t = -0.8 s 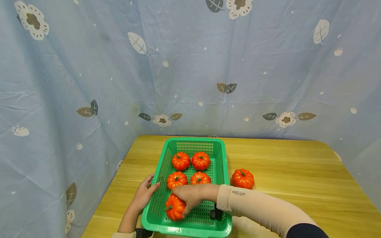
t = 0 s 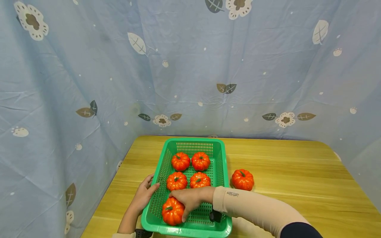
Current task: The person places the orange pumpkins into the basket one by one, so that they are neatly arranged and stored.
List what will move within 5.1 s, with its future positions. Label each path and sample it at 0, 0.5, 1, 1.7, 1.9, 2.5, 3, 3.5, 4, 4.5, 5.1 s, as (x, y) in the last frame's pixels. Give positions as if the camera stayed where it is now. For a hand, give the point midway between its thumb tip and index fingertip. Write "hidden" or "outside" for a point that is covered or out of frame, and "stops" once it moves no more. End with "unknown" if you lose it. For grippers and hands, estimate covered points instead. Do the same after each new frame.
orange pumpkin: (243, 180) (243, 180) (243, 180) (243, 180) (243, 180) (243, 180) (244, 172) (223, 155) (197, 190) (200, 202) (200, 208)
right hand: (173, 210) (174, 210) (174, 205) (231, 152) (250, 160) (245, 179) (242, 170) (221, 155) (195, 190) (198, 202) (198, 208)

